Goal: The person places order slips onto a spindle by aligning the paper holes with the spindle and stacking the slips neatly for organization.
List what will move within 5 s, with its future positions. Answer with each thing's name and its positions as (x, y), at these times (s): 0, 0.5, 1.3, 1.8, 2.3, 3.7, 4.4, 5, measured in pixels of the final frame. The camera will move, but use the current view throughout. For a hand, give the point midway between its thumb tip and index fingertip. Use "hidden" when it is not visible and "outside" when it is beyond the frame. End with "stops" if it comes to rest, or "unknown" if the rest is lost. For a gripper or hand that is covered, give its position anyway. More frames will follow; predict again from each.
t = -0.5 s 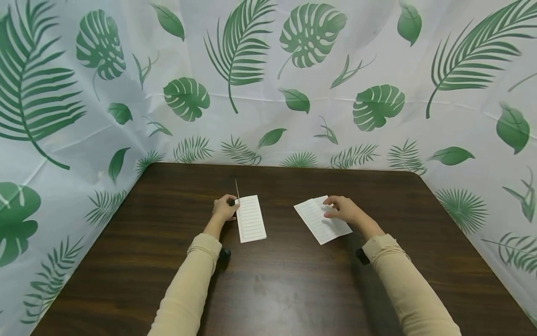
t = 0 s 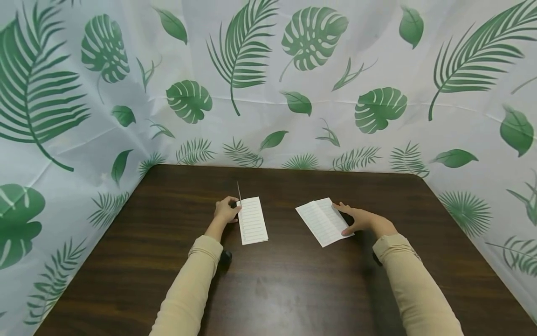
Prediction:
white lined order slip: (335, 214) (333, 217) (330, 214) (332, 215) (339, 210) (298, 193) (276, 199) (260, 194)
left hand: (249, 203) (248, 203) (249, 203) (250, 202) (250, 202) (240, 187) (275, 192) (259, 181)
right hand: (345, 219) (343, 221) (343, 216) (346, 213) (355, 214) (315, 195) (296, 202) (282, 201)

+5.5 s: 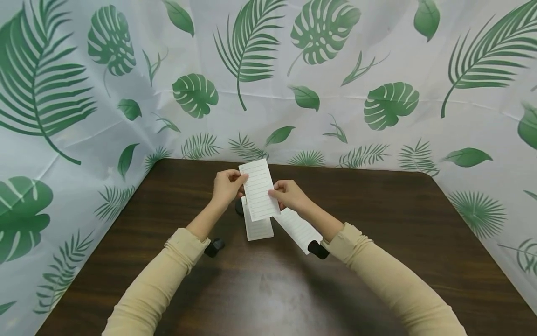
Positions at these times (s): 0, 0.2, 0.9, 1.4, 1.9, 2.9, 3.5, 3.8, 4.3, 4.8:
white lined order slip: (259, 189) (257, 188) (256, 191) (256, 190) (253, 195) (256, 214) stops
left hand: (256, 175) (254, 173) (253, 174) (253, 174) (251, 179) (251, 200) (253, 198) (251, 199) stops
right hand: (278, 194) (276, 194) (274, 195) (276, 194) (272, 201) (275, 219) (278, 215) (283, 213) (305, 214) (310, 219)

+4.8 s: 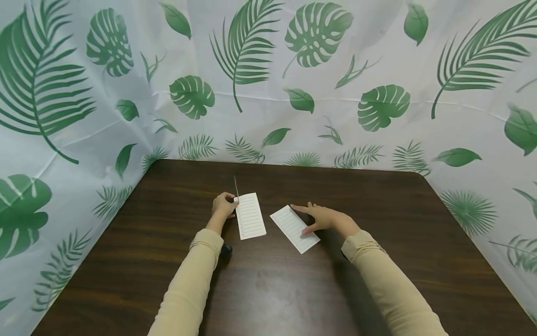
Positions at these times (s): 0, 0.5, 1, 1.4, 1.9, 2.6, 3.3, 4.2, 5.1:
white lined order slip: (294, 229) (296, 232) (297, 230) (299, 215) (298, 209) (306, 206) (310, 200) (285, 197) (274, 198)
left hand: (245, 200) (246, 201) (245, 202) (246, 201) (246, 200) (247, 199) (241, 189) (269, 194) (268, 191)
right hand: (305, 218) (308, 226) (306, 225) (312, 214) (307, 211) (317, 201) (319, 202) (302, 203) (290, 204)

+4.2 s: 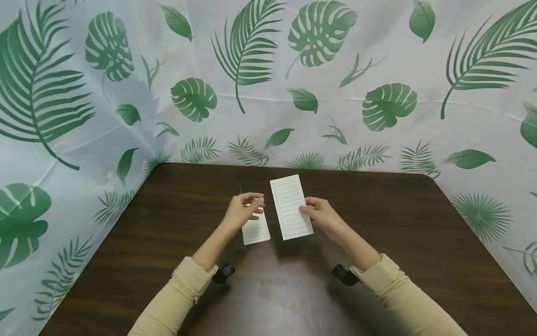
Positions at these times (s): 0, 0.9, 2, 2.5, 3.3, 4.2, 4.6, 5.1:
white lined order slip: (291, 207) (277, 206) (253, 193) (250, 192) (251, 191) (252, 217) stops
left hand: (273, 197) (272, 195) (248, 176) (246, 177) (248, 177) (249, 201) stops
right hand: (307, 206) (294, 207) (270, 195) (269, 195) (271, 195) (271, 219) stops

